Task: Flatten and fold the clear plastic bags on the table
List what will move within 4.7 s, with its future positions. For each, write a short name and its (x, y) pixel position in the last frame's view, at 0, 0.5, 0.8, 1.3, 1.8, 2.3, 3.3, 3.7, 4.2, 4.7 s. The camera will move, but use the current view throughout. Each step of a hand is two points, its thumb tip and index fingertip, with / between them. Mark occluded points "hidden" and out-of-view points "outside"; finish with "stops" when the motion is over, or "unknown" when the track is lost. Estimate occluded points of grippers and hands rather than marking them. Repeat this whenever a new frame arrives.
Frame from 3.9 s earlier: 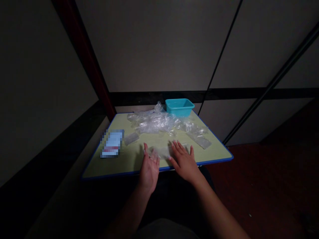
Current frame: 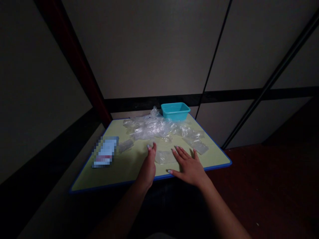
clear plastic bag: (167, 157) (171, 151) (171, 154) (173, 154) (177, 153) (173, 155) (174, 155) (175, 155) (171, 154) (172, 154)
right hand: (168, 172)/(172, 149) (174, 170)/(172, 152) (177, 169)/(173, 150) (179, 163)/(176, 155) (178, 151)/(180, 156) (181, 153)/(180, 155) (182, 154)/(185, 143) (165, 165)/(163, 150) (169, 158)/(170, 146) (169, 160)/(170, 147)

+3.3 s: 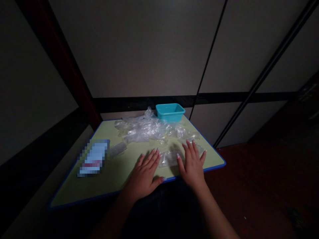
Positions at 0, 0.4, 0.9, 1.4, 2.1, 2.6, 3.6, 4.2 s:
left hand: (163, 178)/(163, 156) (165, 191)/(162, 158) stops
right hand: (179, 157)/(181, 145) (161, 169)/(159, 154) (165, 161)/(166, 149) (166, 164)/(166, 150) (175, 164)/(174, 150) (164, 160)/(164, 149) (171, 168)/(172, 152) (173, 169)/(175, 155)

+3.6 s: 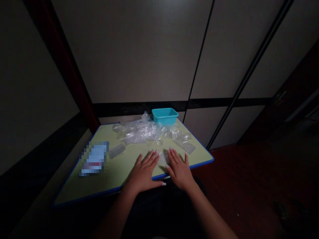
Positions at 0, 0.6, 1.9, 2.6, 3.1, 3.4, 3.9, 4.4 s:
right hand: (166, 165)/(167, 150) (169, 166)/(170, 153) (164, 158)/(163, 149) (157, 165)/(158, 150) (165, 157)/(166, 147) (154, 160)/(154, 152) (164, 156)/(166, 147) (166, 156)/(168, 146)

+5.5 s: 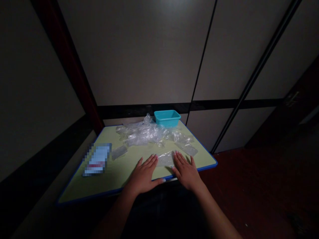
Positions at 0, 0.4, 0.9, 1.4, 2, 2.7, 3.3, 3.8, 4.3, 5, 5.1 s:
clear plastic bag: (166, 159) (165, 158) (164, 159) (165, 159) (166, 159) (165, 159) (165, 159) (163, 157) (153, 146) (151, 154) (153, 155)
right hand: (171, 166)/(172, 153) (158, 162)/(158, 152) (169, 158)/(170, 149) (174, 160)/(174, 147) (170, 171)/(171, 155) (156, 180)/(158, 158) (156, 179)/(158, 159) (160, 171)/(162, 151) (157, 144)/(156, 139) (155, 149)/(151, 138) (152, 151)/(150, 141)

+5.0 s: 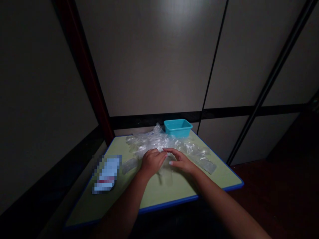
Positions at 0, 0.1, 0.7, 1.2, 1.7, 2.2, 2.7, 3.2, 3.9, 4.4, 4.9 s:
clear plastic bag: (165, 170) (167, 171) (164, 164) (168, 161) (162, 156) (165, 166) (166, 156) (173, 146) (185, 131) (177, 115) (180, 120)
left hand: (166, 156)/(168, 156) (168, 157)/(170, 158) (159, 149)/(159, 148) (162, 151)/(164, 154) (155, 148)/(161, 145) (161, 157)/(165, 156) (159, 150)/(164, 146) (164, 140)/(162, 149) (175, 124)/(173, 132) (168, 114)/(169, 119) (168, 126)/(165, 125)
right hand: (169, 165)/(164, 151) (167, 167)/(163, 155) (168, 165)/(167, 165) (173, 157)/(174, 160) (173, 154)/(172, 154) (172, 162)/(168, 158) (171, 153)/(172, 156) (183, 139)/(183, 147) (194, 125)/(196, 134) (184, 109)/(185, 116) (185, 115)/(186, 118)

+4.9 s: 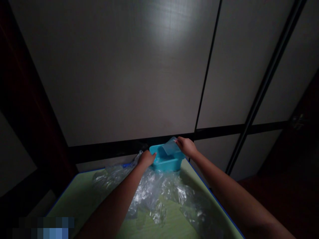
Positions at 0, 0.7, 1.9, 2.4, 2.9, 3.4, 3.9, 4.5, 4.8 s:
clear plastic bag: (170, 147) (165, 158) hidden (164, 162) (162, 160) (163, 159) hidden hidden hidden
left hand: (155, 154)/(152, 151) (154, 157)/(152, 157) stops
right hand: (175, 141)/(177, 145) (172, 149)/(174, 152) unknown

